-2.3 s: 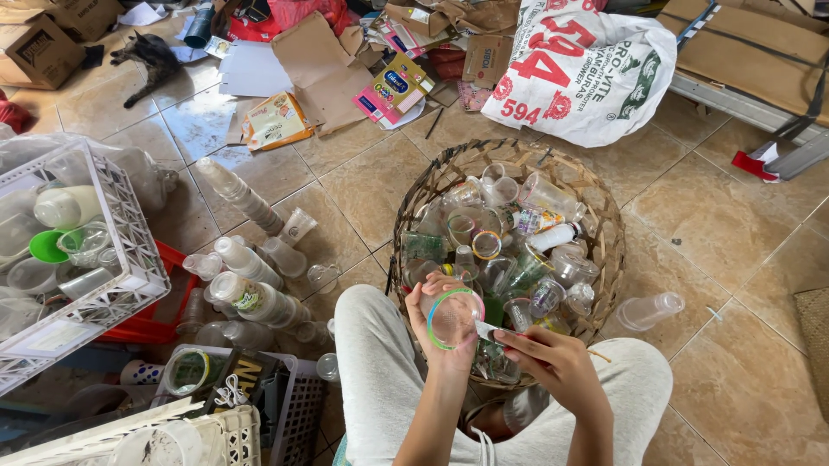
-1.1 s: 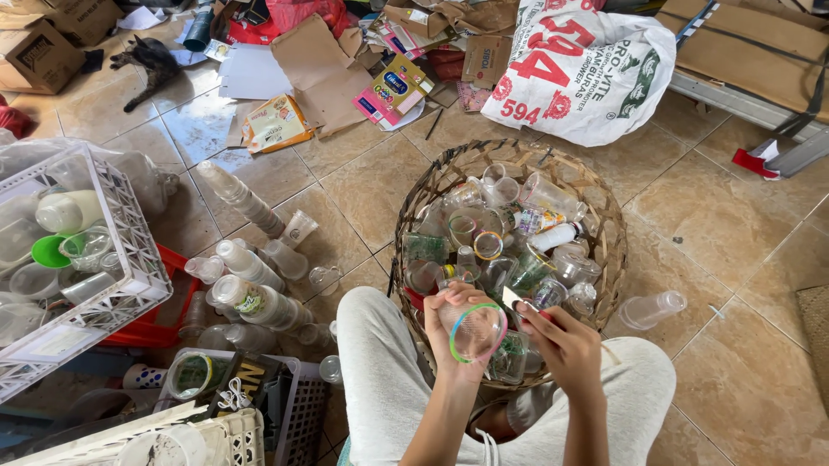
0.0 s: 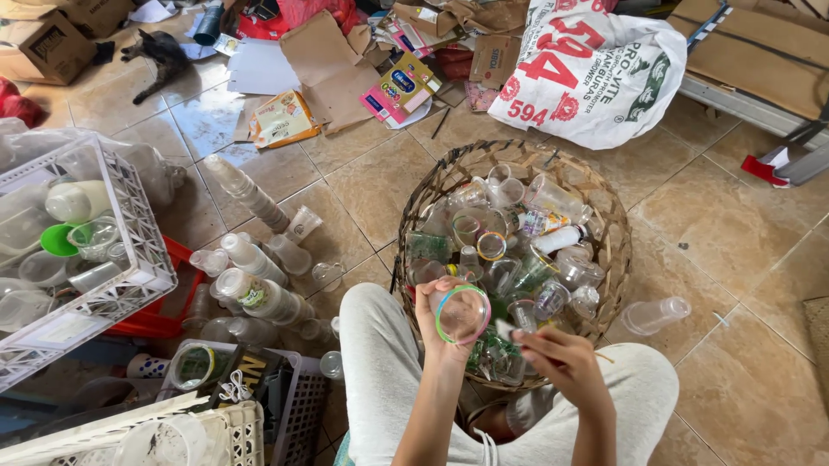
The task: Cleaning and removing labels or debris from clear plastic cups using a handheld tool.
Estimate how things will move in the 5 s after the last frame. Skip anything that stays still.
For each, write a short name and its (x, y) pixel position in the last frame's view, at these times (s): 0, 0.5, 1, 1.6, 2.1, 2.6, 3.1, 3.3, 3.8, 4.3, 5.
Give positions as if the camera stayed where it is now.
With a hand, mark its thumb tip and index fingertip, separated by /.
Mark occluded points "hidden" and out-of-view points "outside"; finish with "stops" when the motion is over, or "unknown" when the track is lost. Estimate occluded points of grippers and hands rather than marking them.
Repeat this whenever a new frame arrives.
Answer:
clear plastic cup with green, blue and pink rim: (459, 312) (456, 316) (457, 312) (452, 308) (455, 310) (465, 297) (466, 301) (465, 303) (455, 291) (469, 304) (474, 300)
red utility knife: (532, 343) (513, 348) (510, 344) (537, 331) (520, 339) (536, 337) (514, 344) (514, 348) (505, 335) (522, 347) (530, 330)
left hand: (432, 285)/(432, 283) (428, 287)/(431, 286) (422, 283)/(424, 291) (423, 284)/(422, 287) (430, 278)/(428, 280) (427, 265)/(453, 271) (438, 278)/(449, 266) (437, 286)/(438, 272) (433, 278)/(429, 269) (447, 288)/(443, 272) (453, 285)/(448, 273)
right hand: (523, 355)/(516, 334) (506, 363)/(495, 344) (500, 356)/(492, 339) (526, 344)/(523, 321) (507, 338)/(499, 327) (531, 342)/(528, 319) (502, 361)/(493, 342) (502, 364)/(492, 345) (492, 349)/(485, 326) (510, 366)/(500, 345) (519, 336)/(515, 315)

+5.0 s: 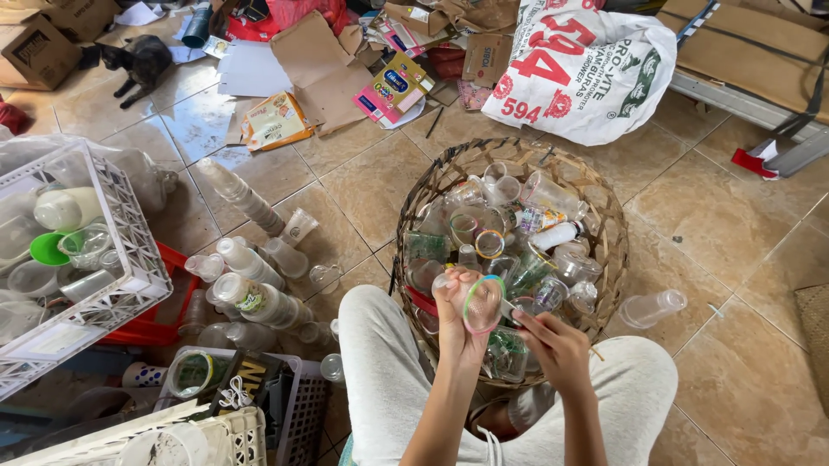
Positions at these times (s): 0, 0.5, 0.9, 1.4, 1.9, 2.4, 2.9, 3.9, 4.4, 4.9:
clear plastic cup with green, blue and pink rim: (474, 299) (458, 288) (456, 322) (459, 333) (440, 302) (463, 262) (462, 260) (488, 285) (488, 302) (479, 316)
red utility knife: (531, 328) (556, 320) (507, 336) (510, 350) (526, 348) (579, 351) (587, 366) (551, 350) (560, 351) (552, 351)
left hand: (454, 284)/(448, 273) (438, 272)/(433, 266) (441, 304)/(448, 305) (444, 314)/(449, 314) (421, 290)/(430, 287) (437, 241)/(445, 235) (426, 237)/(439, 224) (473, 284)/(466, 252) (471, 302)/(459, 264) (454, 298)/(449, 275)
right hand: (520, 333)/(516, 313) (543, 316)/(538, 294) (497, 327)/(488, 313) (507, 320)/(499, 307) (530, 319)/(523, 300) (591, 317)/(582, 315) (600, 329)/(581, 331) (562, 332)/(576, 310) (531, 353)/(532, 344) (521, 366)/(514, 354)

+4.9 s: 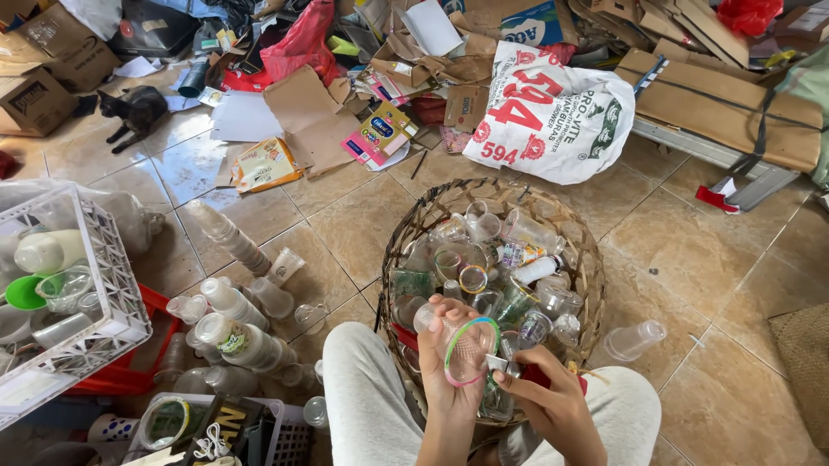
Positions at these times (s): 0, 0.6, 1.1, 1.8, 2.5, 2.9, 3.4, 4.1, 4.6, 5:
clear plastic cup with green, blue and pink rim: (460, 340) (464, 338) (469, 337) (473, 336) (469, 332) (473, 335) (475, 321) (461, 334) stops
red utility knife: (532, 374) (537, 374) (543, 365) (553, 362) (548, 362) (554, 362) (546, 380) (529, 382) (532, 376) (529, 373)
left hand: (435, 324)/(431, 302) (448, 322)/(440, 298) (454, 318)/(446, 304) (470, 319)/(456, 302) (473, 315)/(454, 300) (476, 320)/(458, 304) (479, 328)/(463, 286) (464, 324)/(451, 308) stops
right hand: (503, 391)/(496, 378) (503, 385)/(497, 373) (510, 373)/(507, 361) (520, 365)/(516, 355) (516, 369)/(507, 357) (522, 363)/(512, 353) (516, 377)/(511, 364) (503, 394)/(495, 386) (503, 384)/(502, 381) (498, 380)/(497, 375)

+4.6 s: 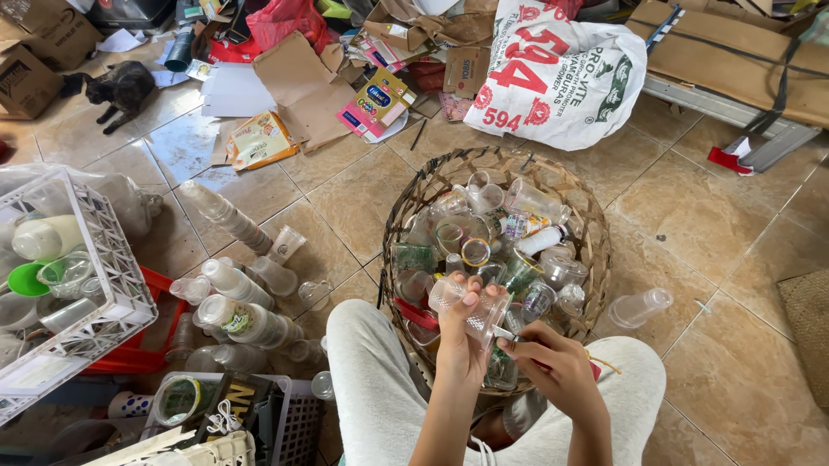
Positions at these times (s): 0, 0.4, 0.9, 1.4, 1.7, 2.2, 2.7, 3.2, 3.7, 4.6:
clear plastic cup with green, blue and pink rim: (469, 308) (468, 306) (474, 308) (472, 306) (472, 304) (464, 300) (461, 304) (464, 306) (473, 313) (451, 303)
red utility knife: (539, 351) (536, 348) (540, 353) (544, 355) (542, 351) (544, 344) (556, 336) (547, 355) (543, 358) (579, 341)
left hand: (471, 300)/(458, 282) (470, 297)/(457, 280) (475, 299)/(463, 282) (469, 295)/(459, 279) (470, 292)/(460, 278) (448, 285)/(448, 276) (439, 287)/(444, 281) (447, 292)/(446, 277) (461, 301)/(456, 282) (435, 289)/(434, 276)
right hand: (509, 359)/(509, 356) (504, 355)/(503, 350) (511, 357)/(507, 351) (513, 356)/(511, 327) (509, 354)/(507, 321) (509, 339)/(497, 319) (538, 318)/(531, 308) (522, 359)/(514, 324) (514, 359)/(507, 329) (555, 327)/(556, 306)

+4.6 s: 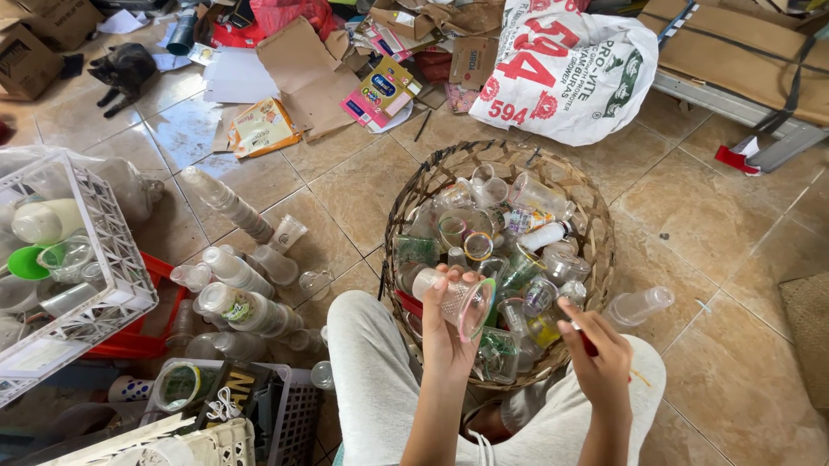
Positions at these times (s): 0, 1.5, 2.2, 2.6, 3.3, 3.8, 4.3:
red utility knife: (584, 339) (566, 343) (596, 370) (597, 372) (597, 371) (592, 365) (595, 361)
right hand: (560, 325)/(561, 303) (545, 340)/(541, 305) (641, 339)/(627, 298) (639, 341)/(630, 308) (635, 336)/(628, 310) (627, 336)/(623, 306) (615, 337)/(627, 291)

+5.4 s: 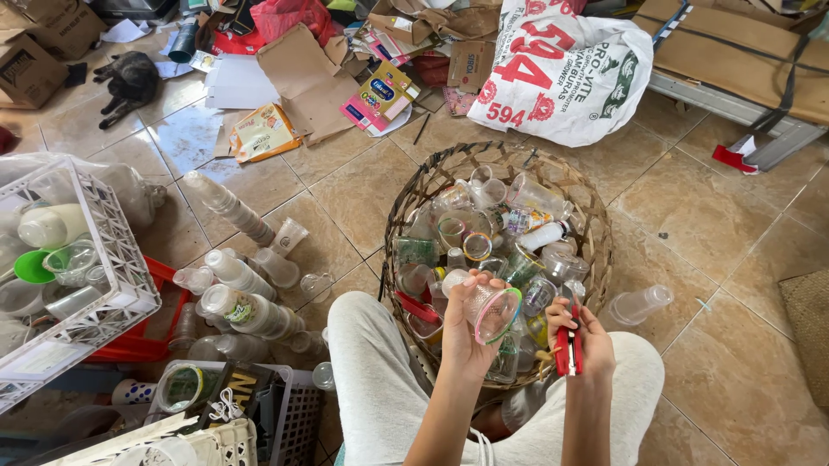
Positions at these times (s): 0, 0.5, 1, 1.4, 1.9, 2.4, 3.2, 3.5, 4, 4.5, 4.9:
clear plastic cup with green, blue and pink rim: (483, 306) (480, 295) (467, 301) (458, 316) (467, 333) (467, 308) (449, 324) (445, 325) (443, 326) (449, 326) (471, 326)
red utility knife: (570, 335) (566, 344) (539, 357) (541, 351) (538, 341) (537, 348) (519, 353) (516, 354) (511, 354) (517, 351) (534, 355)
left hand: (471, 278)/(469, 273) (499, 299)/(475, 270) (460, 293)/(432, 265) (477, 311)/(434, 306) (496, 327)/(452, 339) (464, 297)/(441, 284) (460, 306)/(414, 305) (450, 304)/(409, 305) (447, 308)/(406, 310) (458, 307)/(416, 308) (479, 310)/(438, 300)
right hand: (582, 307)/(578, 295) (574, 335)/(582, 326) (504, 363)/(506, 355) (508, 354)/(508, 345) (506, 341)/(509, 327) (504, 351)/(512, 348) (490, 363)/(489, 351) (490, 365)/(489, 359) (487, 360)/(490, 358) (498, 357)/(498, 350) (508, 356)/(514, 349)

